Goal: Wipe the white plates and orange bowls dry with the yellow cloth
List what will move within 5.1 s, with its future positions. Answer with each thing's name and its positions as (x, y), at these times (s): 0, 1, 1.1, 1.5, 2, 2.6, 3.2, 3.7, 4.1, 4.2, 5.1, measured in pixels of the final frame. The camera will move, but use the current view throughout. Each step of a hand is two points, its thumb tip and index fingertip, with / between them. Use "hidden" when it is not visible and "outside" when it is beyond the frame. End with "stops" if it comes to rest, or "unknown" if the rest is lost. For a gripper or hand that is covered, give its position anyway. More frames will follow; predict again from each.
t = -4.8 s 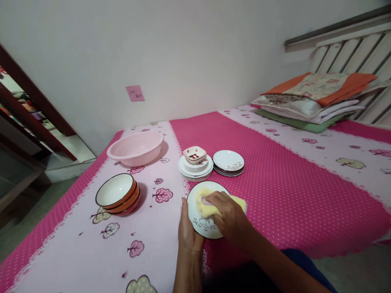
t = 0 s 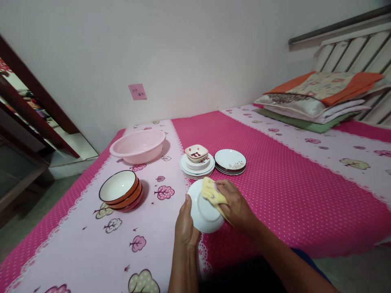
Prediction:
white floral plate with dark rim: (205, 207) (193, 198) (203, 204) (216, 213) (202, 198) (181, 205) (193, 210) (202, 223) (202, 204) (203, 204) (211, 207)
yellow cloth: (214, 195) (214, 197) (225, 196) (226, 188) (207, 216) (213, 215) (218, 199) (212, 206) (218, 226) (219, 226) (230, 200)
left hand: (189, 193)/(198, 187) (173, 195)/(183, 185) (181, 194)/(191, 186) (195, 194)/(209, 190) (183, 194)/(200, 192) (160, 198)/(171, 189) (172, 196)/(185, 192) (185, 193)/(206, 189) (180, 190)/(201, 188) (182, 190)/(202, 189) (195, 193)/(207, 193)
right hand: (220, 200)/(212, 193) (219, 205)/(213, 196) (226, 196)/(221, 187) (224, 192)/(218, 177) (202, 234)/(186, 226) (211, 229)/(201, 233) (220, 202)/(213, 194) (210, 223)/(196, 209) (221, 244)/(200, 242) (218, 242)/(200, 242) (229, 189)/(223, 178)

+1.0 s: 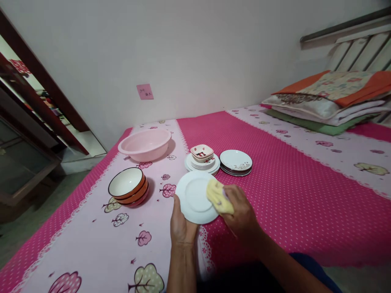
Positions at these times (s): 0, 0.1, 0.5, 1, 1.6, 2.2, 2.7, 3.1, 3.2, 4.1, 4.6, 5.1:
white floral plate with dark rim: (197, 197) (207, 203) (220, 212) (207, 197) (186, 203) (197, 209) (207, 221) (207, 203) (208, 203) (216, 206) (196, 196) (192, 194)
yellow cloth: (219, 197) (231, 196) (232, 188) (211, 215) (218, 214) (223, 199) (217, 206) (222, 226) (223, 226) (235, 200) (223, 210) (209, 224)
left hand: (178, 193)/(188, 184) (186, 193)/(196, 185) (200, 193)/(213, 190) (188, 192)/(205, 191) (165, 195)/(176, 187) (178, 194)/(190, 191) (190, 191)/(211, 189) (185, 188)/(206, 187) (187, 188)/(207, 188) (200, 192)/(212, 192) (175, 194)/(184, 183) (169, 197)/(180, 186)
right hand: (224, 205)/(218, 196) (231, 196)/(226, 187) (230, 192)/(224, 177) (206, 233)/(191, 224) (215, 229)/(206, 232) (225, 202)/(219, 194) (215, 222)/(201, 208) (225, 244)/(205, 240) (223, 241)/(205, 240) (234, 190)/(229, 178) (222, 202)/(221, 189) (210, 234)/(196, 220)

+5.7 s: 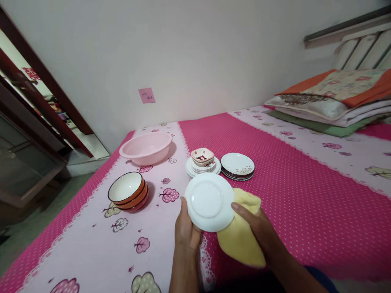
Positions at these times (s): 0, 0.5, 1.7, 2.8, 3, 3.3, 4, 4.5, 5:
white floral plate with dark rim: (210, 202) (209, 203) (210, 209) (195, 207) (194, 207) (195, 208) (197, 208) stops
yellow cloth: (241, 230) (208, 231) (221, 208) (240, 208) (238, 215) (235, 214) (236, 211) stops
left hand: (187, 196)/(198, 191) (194, 193)/(207, 208) (191, 200)/(200, 194) (175, 200)/(180, 191) (173, 200)/(178, 190) (170, 199)/(180, 191) (170, 198)/(184, 189) stops
right hand: (233, 202)/(225, 194) (216, 231)/(207, 223) (213, 217)/(200, 198) (240, 192)/(236, 185) (235, 198)/(230, 193) (232, 198)/(230, 194) (225, 194)/(221, 200) (217, 207)/(219, 216) (218, 210)/(217, 216)

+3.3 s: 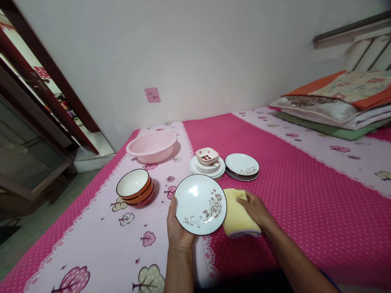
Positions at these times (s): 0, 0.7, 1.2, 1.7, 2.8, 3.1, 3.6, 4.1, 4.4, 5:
white floral plate with dark rim: (200, 205) (202, 205) (203, 206) (203, 207) (203, 206) (197, 196) (195, 197) stops
left hand: (176, 196)/(185, 188) (176, 194)/(190, 186) (177, 194)/(192, 187) (177, 195)/(192, 187) (172, 195)/(193, 188) (164, 199)/(181, 186) (165, 197)/(178, 184) (165, 197)/(179, 184) (165, 196)/(179, 184) (172, 197)/(180, 185)
right hand: (237, 197)/(234, 193) (230, 192)/(225, 198) (222, 205)/(223, 214) (223, 207)/(221, 214) (223, 209)/(219, 214) (214, 204)/(209, 205) (212, 206)/(207, 207) stops

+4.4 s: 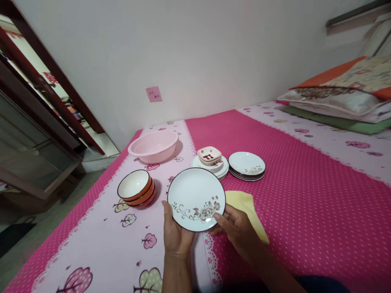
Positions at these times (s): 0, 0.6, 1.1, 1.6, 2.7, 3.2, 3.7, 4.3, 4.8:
white floral plate with dark rim: (196, 199) (195, 200) (196, 200) (195, 200) (206, 193) (197, 191) (198, 193) (203, 194) (210, 195)
white floral plate with dark rim: (247, 163) (247, 163) (247, 163) (247, 163) (247, 163) (247, 163) (244, 162) (255, 164) (311, 146)
left hand: (165, 199)/(179, 185) (172, 199)/(180, 187) (178, 199)/(182, 189) (177, 198)/(181, 188) (185, 192)/(189, 183) (181, 190)/(180, 180) (184, 192)/(184, 182) (188, 190)/(191, 182) (196, 192)/(200, 184)
right hand: (212, 211)/(207, 210) (211, 211)/(207, 211) (211, 210)/(207, 211) (211, 211)/(207, 211) (223, 202)/(217, 204) (267, 168)/(266, 174) (255, 167)/(256, 169) (269, 165)/(267, 167) (318, 161)/(316, 158)

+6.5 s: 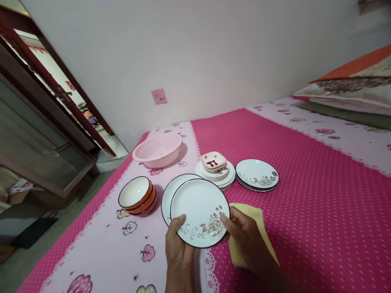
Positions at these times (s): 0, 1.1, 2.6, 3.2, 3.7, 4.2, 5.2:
white floral plate with dark rim: (172, 195) (171, 197) (172, 196) (182, 189) (185, 189) (183, 189) hidden
white floral plate with dark rim: (200, 213) (197, 216) (198, 215) (202, 213) (204, 210) (204, 210) (270, 172)
left hand: (185, 214)/(182, 200) (182, 216)/(180, 213) (181, 212)/(181, 207) (181, 210)/(185, 201) (195, 216)/(190, 198) (187, 211)/(189, 198) (198, 201)/(211, 198)
right hand: (220, 214)/(226, 226) (215, 221)/(217, 229) (216, 222)/(219, 231) (222, 214)/(233, 230) (224, 211)/(234, 229) (222, 212)/(222, 224) (281, 182)/(281, 183)

